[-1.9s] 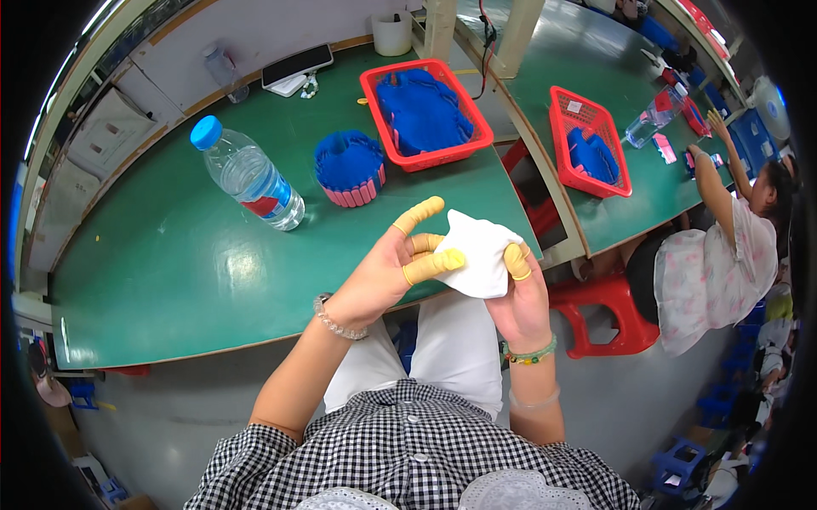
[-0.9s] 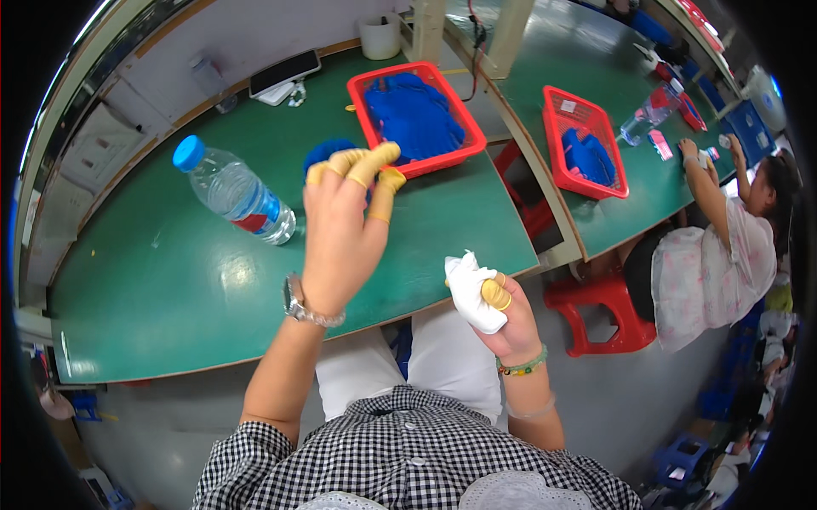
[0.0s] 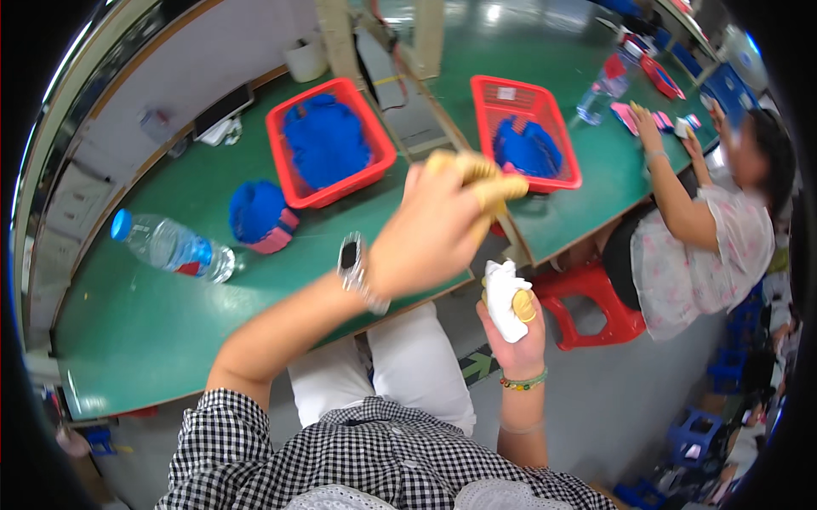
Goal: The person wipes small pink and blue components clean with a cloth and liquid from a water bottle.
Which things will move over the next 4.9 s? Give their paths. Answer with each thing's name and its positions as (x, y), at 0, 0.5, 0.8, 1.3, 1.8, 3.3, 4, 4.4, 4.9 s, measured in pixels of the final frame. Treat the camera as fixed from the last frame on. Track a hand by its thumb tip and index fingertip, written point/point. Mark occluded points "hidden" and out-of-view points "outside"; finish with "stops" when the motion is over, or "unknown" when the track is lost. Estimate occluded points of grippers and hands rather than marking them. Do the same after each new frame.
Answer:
white cloth: (506, 300) (314, 287) (333, 261) (370, 173) (356, 139) (385, 156) (374, 155) (351, 219) (370, 235)
red basket full of blue sheets: (329, 142) (329, 142) (329, 142) (329, 142) (306, 133) (289, 116) stops
stack of blue sheets with pink strips: (262, 215) (262, 215) (262, 215) (284, 206) (287, 211) (341, 219) (315, 201) (298, 217) (302, 221)
left hand: (489, 219)/(517, 189) (327, 323)/(284, 256) (255, 315)/(224, 282) (274, 242)/(284, 170) (289, 242)/(300, 168) (329, 255)/(332, 178) (338, 245)/(309, 156) (341, 257)/(295, 182) (353, 267)/(324, 215)
right hand: (525, 292)/(505, 274) (326, 288)/(317, 267) (342, 247)/(329, 233) (379, 156)/(366, 152) (362, 125)/(354, 122) (380, 133)/(359, 140) (380, 132)/(364, 132) (352, 192)/(338, 192) (373, 206)/(355, 208)

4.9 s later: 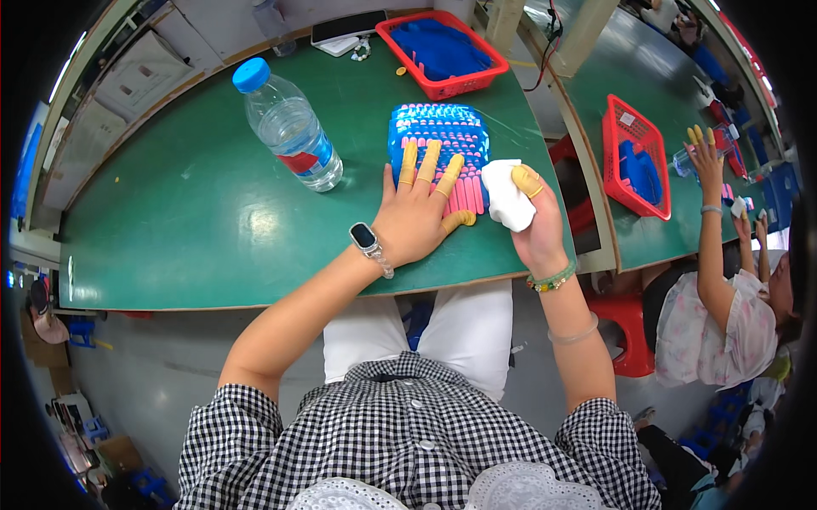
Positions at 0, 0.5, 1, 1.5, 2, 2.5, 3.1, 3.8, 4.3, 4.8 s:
white cloth: (507, 194) (534, 203) (514, 213) (494, 208) (459, 220) (461, 180) (457, 166) (436, 141) (548, 212) (549, 209)
clear water bottle with blue cap: (290, 130) (290, 130) (290, 130) (364, 184) (312, 159) (301, 175) (295, 145) (324, 126) (303, 103) (314, 114)
left hand: (465, 219)/(454, 159) (464, 227)/(449, 160) (299, 155)/(207, 127) (370, 204)/(345, 132) (303, 167)/(350, 144) (295, 185)/(339, 170) (280, 154)/(317, 129) (347, 173)/(313, 87) (342, 113)/(275, 72) (452, 251)/(452, 204)
right hand: (522, 168)/(499, 163) (553, 185)/(527, 170) (539, 201)/(509, 187) (528, 185)/(490, 165) (495, 204)/(471, 181) (488, 160)/(458, 149) (488, 155)/(452, 140) (467, 124)/(433, 109) (569, 202)/(550, 187) (574, 205)/(558, 188)

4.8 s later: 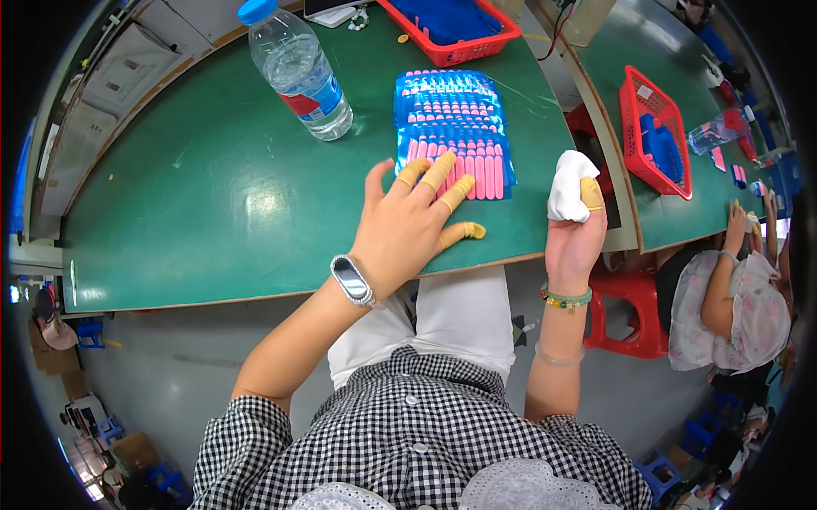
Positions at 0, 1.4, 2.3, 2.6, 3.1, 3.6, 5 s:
white cloth: (571, 186) (447, 197) (473, 237) (475, 250) (510, 231) (533, 226) (555, 229)
blue sheet with pink strips: (467, 176) (458, 231) (456, 224) (466, 224) (367, 213) (364, 224) (364, 224)
blue sheet with pink strips: hidden hidden (461, 210) (461, 210) (450, 225) (492, 236) (523, 227)
left hand: (467, 231)/(466, 180) (456, 295)/(480, 257) (457, 296)/(452, 242) (458, 298)/(451, 242) (392, 273)/(343, 220) (497, 305)/(504, 253) (486, 282)/(506, 235)
right hand: (597, 183)/(579, 164) (446, 207)/(447, 186) (476, 246)/(476, 219) (474, 271)/(480, 252) (505, 230)/(503, 205) (525, 225)/(521, 204) (549, 231)/(555, 209)

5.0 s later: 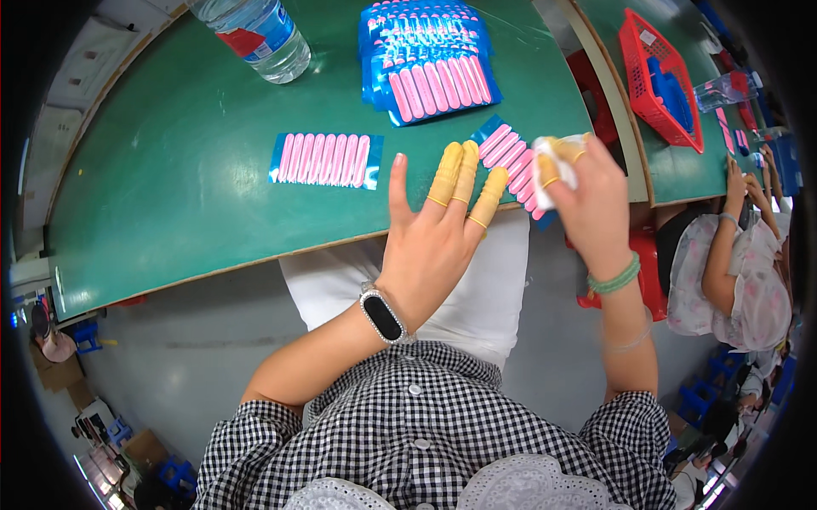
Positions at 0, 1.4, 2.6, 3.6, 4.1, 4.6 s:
white cloth: (554, 170) (549, 134) (503, 96) (481, 8) (522, 52) (562, 106)
clear water bottle with blue cap: (255, 28) (255, 28) outside (325, 11) (246, 16) (243, 37)
blue sheet with pink strips: (516, 166) (315, 151) stops
left hand: (475, 233)/(496, 176) (294, 77)/(183, 43) (257, 4)/outside (318, 68)/outside (293, 21)/(232, 2) (444, 143)/(419, 78)
right hand: (546, 172)/(552, 147) (574, 127)/(556, 97) (551, 94)/(511, 50) (519, 1)/outside (554, 53)/(525, 28) (586, 106)/(572, 84)

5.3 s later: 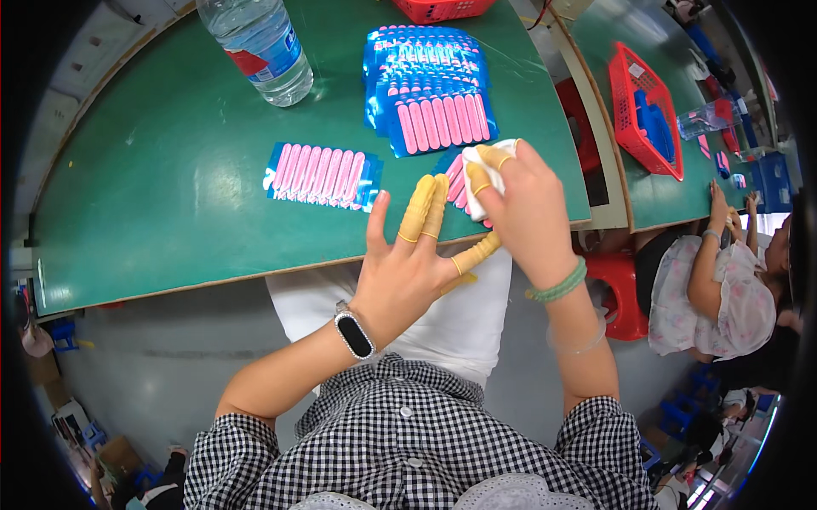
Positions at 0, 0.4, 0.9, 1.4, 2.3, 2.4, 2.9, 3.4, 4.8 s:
white cloth: (486, 175) (478, 171) (450, 180) (479, 165) (503, 216) (502, 228) (510, 237) (515, 243) (473, 171)
blue sheet with pink strips: (465, 187) (460, 200) (434, 201) (460, 197) (467, 195) (468, 196) (471, 196) (470, 193) (300, 163)
left hand: (465, 275)/(487, 240) (464, 271)/(483, 240) (445, 261)/(481, 233) (446, 258)/(481, 227) (447, 256)/(469, 217) (446, 259)/(467, 219) (449, 261)/(471, 215) (461, 262)/(471, 212) (482, 272)/(488, 212)
right hand: (471, 184)/(474, 163) (469, 178)/(477, 154) (444, 192)/(456, 169) (462, 184)/(472, 168) (493, 219)/(501, 192) (490, 228)/(500, 203) (501, 238)/(512, 216) (511, 238)/(517, 218) (467, 171)/(478, 147)

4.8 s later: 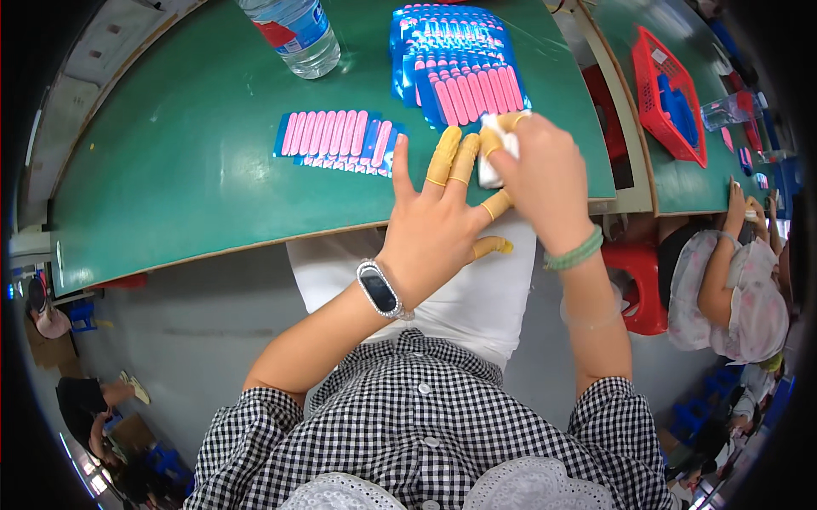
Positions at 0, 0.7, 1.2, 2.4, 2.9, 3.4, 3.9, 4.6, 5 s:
white cloth: (498, 147) (488, 152) (541, 132) (534, 220) (524, 240) (567, 218) (483, 161) (523, 201) (560, 190)
blue sheet with pink strips: hidden hidden (515, 161) (512, 152) (322, 133) (313, 136) stops
blue sheet with pink strips: (477, 94) (477, 94) (477, 94) (477, 94) (477, 94) (492, 148) (468, 140) (511, 163) (522, 208)
left hand: (506, 249)/(512, 188) (486, 237)/(508, 197) (492, 241)/(505, 171) (492, 234)/(516, 177) (364, 198)/(330, 144) (483, 212)/(467, 153) (483, 251)/(504, 197) (492, 275)/(533, 233) (503, 285)/(542, 242)
right hand: (492, 146)/(503, 123) (481, 151)/(498, 135) (530, 125)/(546, 114) (529, 216)/(541, 194) (520, 233)/(526, 216) (571, 209)/(574, 192) (476, 169)/(480, 146) (519, 210)/(515, 174) (544, 199)/(555, 171)

